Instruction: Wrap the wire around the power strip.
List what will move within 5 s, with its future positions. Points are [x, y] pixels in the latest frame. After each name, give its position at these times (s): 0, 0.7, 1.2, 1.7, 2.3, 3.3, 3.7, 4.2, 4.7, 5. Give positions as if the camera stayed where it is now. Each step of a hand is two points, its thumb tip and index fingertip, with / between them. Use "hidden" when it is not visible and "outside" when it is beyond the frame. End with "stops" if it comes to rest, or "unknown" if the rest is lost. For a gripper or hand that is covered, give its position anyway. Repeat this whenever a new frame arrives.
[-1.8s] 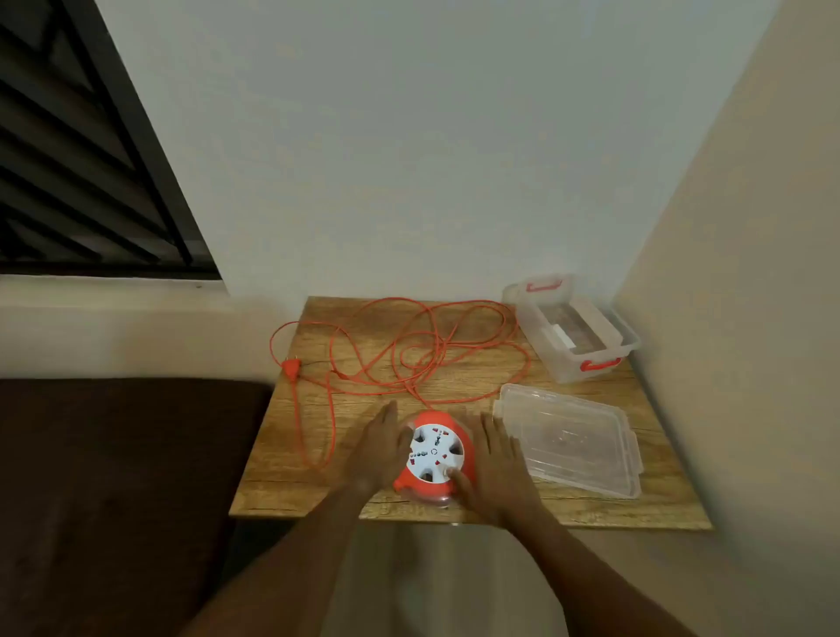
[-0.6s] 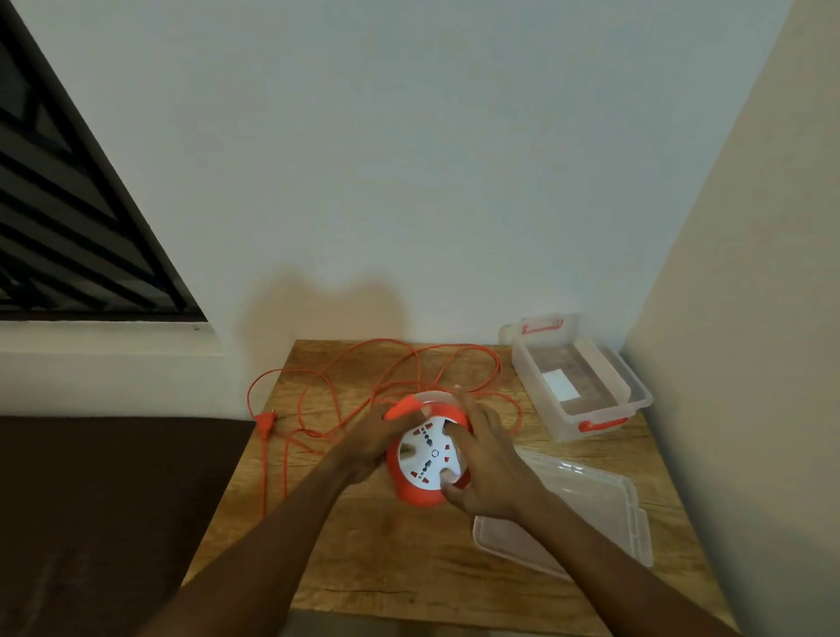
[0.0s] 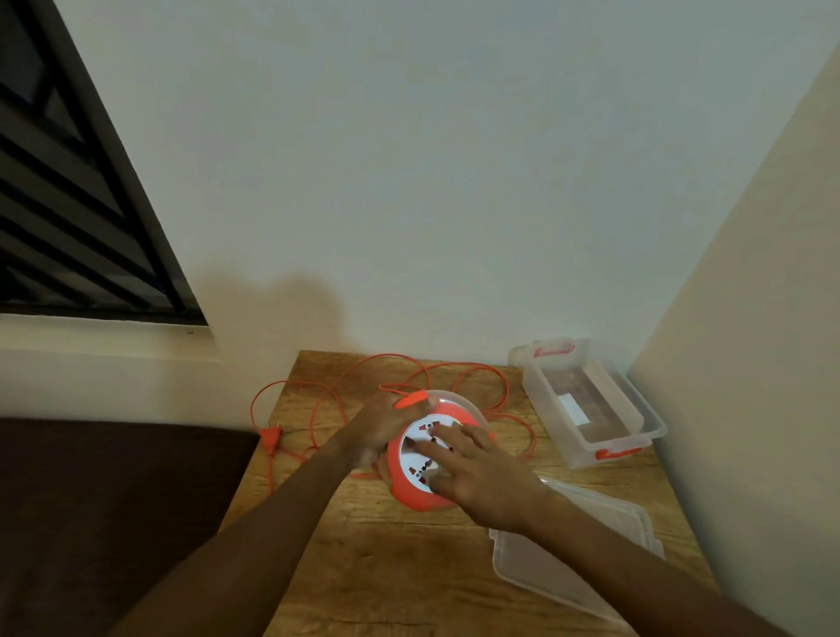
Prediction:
orange and white extension cord reel: [437, 452] [426, 437] [450, 429] [446, 422] [435, 423] [446, 389] [442, 399] [446, 387] [449, 380] [450, 391]
left hand: [433, 402]/[431, 419] [425, 387]/[424, 403] [440, 380]/[440, 393] [439, 366]/[429, 393] [441, 365]/[440, 380] [432, 334]/[438, 351] [446, 340]/[443, 359] [445, 330]/[446, 347] [442, 325]/[445, 342] [452, 333]/[450, 349]
right hand: [454, 488]/[429, 477] [444, 474]/[408, 435] [432, 447]/[428, 405] [435, 444]/[454, 393] [465, 459]/[420, 442] [455, 418]/[428, 370] [475, 435]/[451, 425] [482, 430]/[438, 391] [468, 412]/[446, 366] [486, 434]/[456, 420]

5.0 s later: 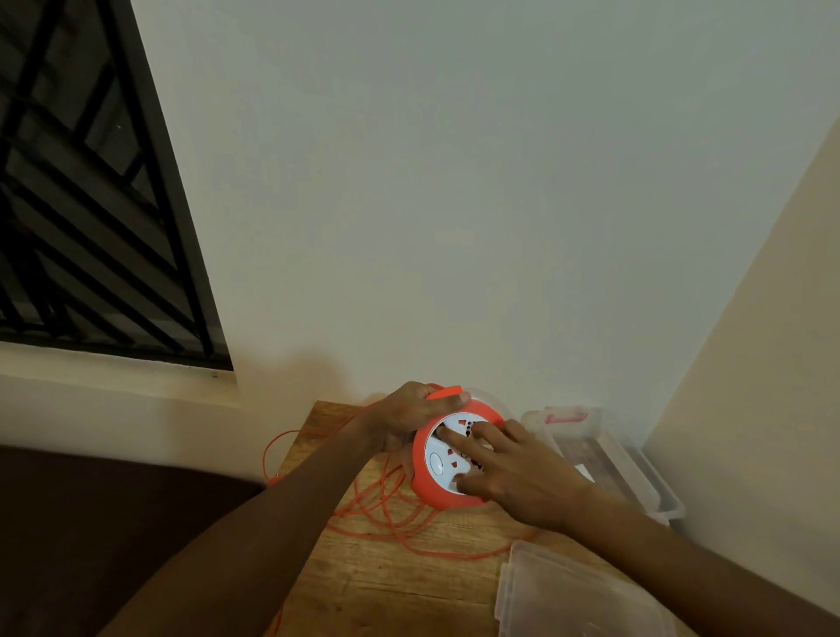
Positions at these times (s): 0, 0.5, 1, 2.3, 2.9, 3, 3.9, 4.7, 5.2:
orange and white extension cord reel: [459, 450] [460, 448] [470, 431] [458, 428] [449, 465] [450, 469] [454, 470] [436, 475] [439, 461]
left hand: [464, 393]/[461, 409] [469, 391]/[465, 408] [456, 376]/[462, 396] [446, 378]/[450, 397] [443, 412]/[451, 430] [447, 418]/[452, 433] [443, 419]/[447, 438] [437, 421]/[445, 440] [427, 411]/[434, 429]
right hand: [493, 498]/[464, 481] [490, 492]/[453, 464] [457, 457]/[454, 414] [449, 436]/[460, 386] [476, 516]/[438, 472] [465, 513]/[425, 462] [448, 490]/[459, 435] [443, 494]/[404, 452] [442, 483]/[439, 429]

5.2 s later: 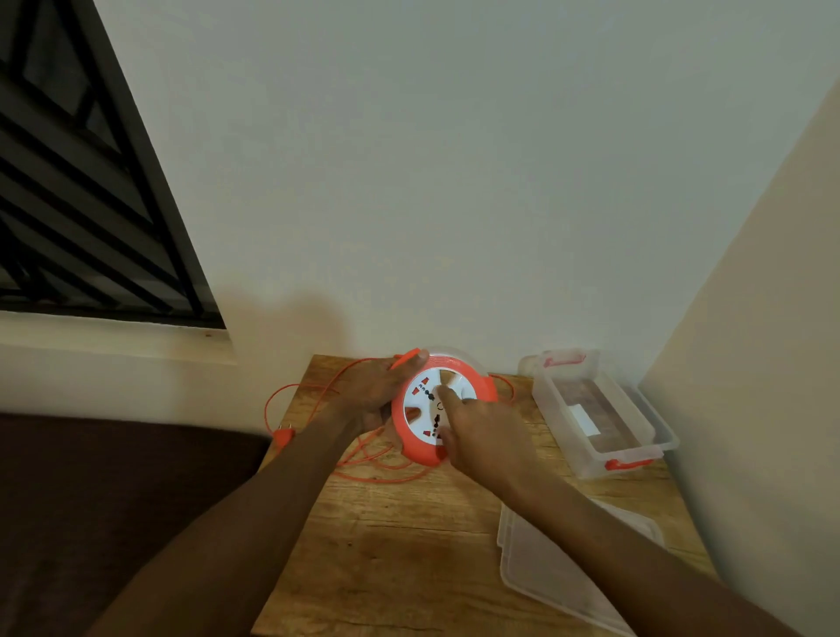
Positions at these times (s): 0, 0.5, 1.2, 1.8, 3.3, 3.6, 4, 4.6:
orange and white extension cord reel: [441, 406] [440, 413] [448, 386] [437, 415] [443, 394] [440, 411] [435, 420] [466, 361]
left hand: [426, 358]/[434, 376] [438, 359]/[444, 379] [429, 337]/[432, 363] [440, 360]/[439, 379] [440, 338]/[445, 356] [447, 356]/[445, 372] [448, 365]/[443, 381] [441, 317]/[445, 335]
right hand: [444, 427]/[440, 375] [454, 442]/[407, 398] [433, 383]/[457, 349] [466, 428]/[440, 428] [484, 416]/[446, 413] [476, 438]/[436, 424] [484, 451]/[432, 435] [452, 391]/[440, 333]

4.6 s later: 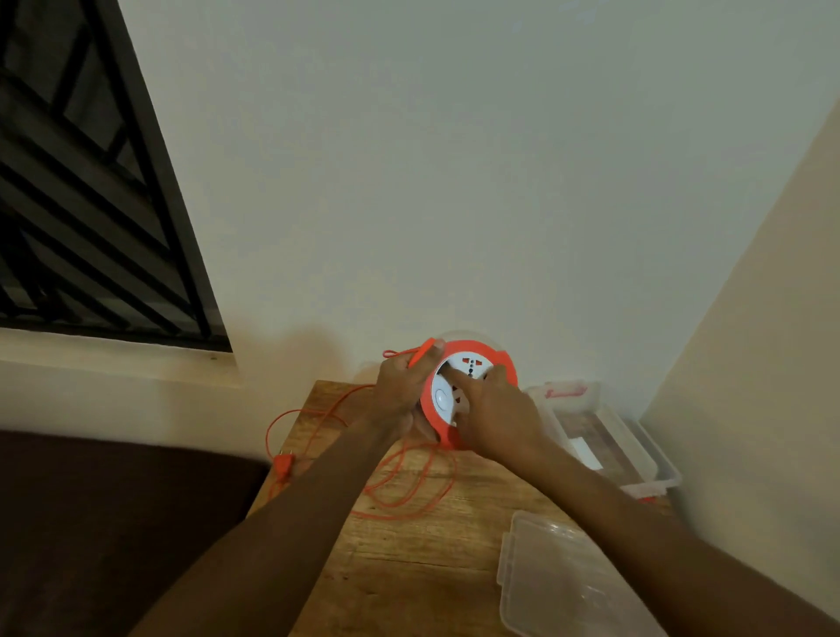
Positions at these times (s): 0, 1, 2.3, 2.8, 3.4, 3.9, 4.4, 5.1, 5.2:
orange and white extension cord reel: [467, 390] [442, 432] [444, 421] [453, 406] [451, 419] [450, 401] [457, 401] [452, 415] [451, 403]
left hand: [443, 346]/[447, 364] [439, 375]/[440, 398] [432, 367]/[441, 384] [435, 357]/[439, 374] [441, 364]/[449, 380] [433, 350]/[440, 366] [437, 348]/[446, 370] [454, 356]/[455, 374] [450, 344]/[454, 358]
right hand: [452, 420]/[442, 362] [456, 461]/[411, 442] [455, 446]/[416, 431] [433, 418]/[471, 372] [482, 450]/[455, 440] [463, 420]/[422, 371] [466, 428]/[453, 386] [479, 446]/[456, 430] [474, 431]/[448, 418]

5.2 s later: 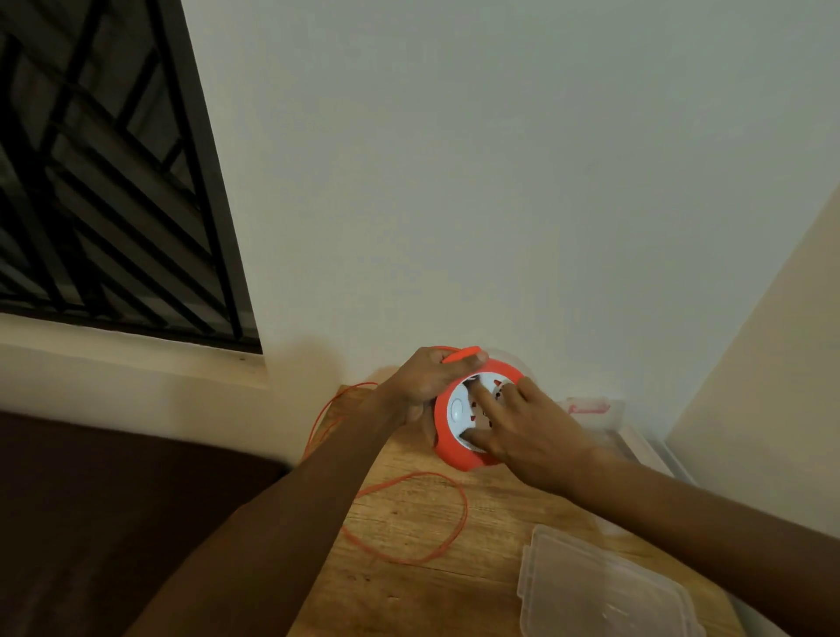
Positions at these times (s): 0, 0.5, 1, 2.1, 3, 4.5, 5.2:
orange and white extension cord reel: [480, 411] [491, 389] [488, 413] [497, 388] [488, 406] [502, 399] [482, 394]
left hand: [482, 354]/[484, 368] [468, 339]/[474, 361] [480, 357]/[487, 375] [481, 339]/[484, 354] [482, 349]/[485, 366] [504, 340]/[501, 355] [471, 341]/[477, 358]
right hand: [503, 439]/[477, 426] [479, 403]/[496, 356] [529, 451]/[496, 433] [496, 378]/[510, 359] [505, 427]/[462, 404] [535, 433]/[504, 420] [513, 433]/[474, 397]

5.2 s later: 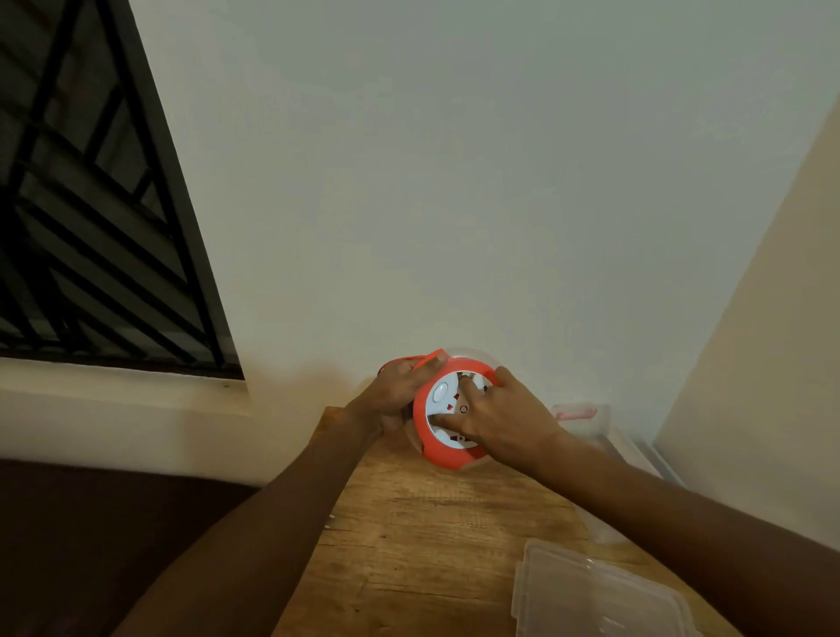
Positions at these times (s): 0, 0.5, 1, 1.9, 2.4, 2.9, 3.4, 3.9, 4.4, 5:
orange and white extension cord reel: [459, 410] [453, 405] [420, 461] [416, 465] [446, 411] [440, 413] [434, 438] [434, 408] [436, 393] [425, 434]
left hand: [445, 357]/[453, 373] [426, 360]/[434, 374] [416, 405]/[425, 420] [423, 405]/[430, 421] [417, 366]/[429, 376] [423, 360]/[428, 384] [432, 380]/[440, 400] [421, 354]/[430, 372] [404, 349]/[415, 361] [419, 374]/[430, 393]
right hand: [493, 447]/[452, 413] [447, 393]/[457, 371] [432, 500]/[399, 468] [452, 498]/[390, 470] [426, 421]/[435, 370] [471, 448]/[453, 437] [469, 467]/[442, 456] [443, 433]/[404, 401] [428, 385]/[440, 361] [466, 460]/[435, 450]

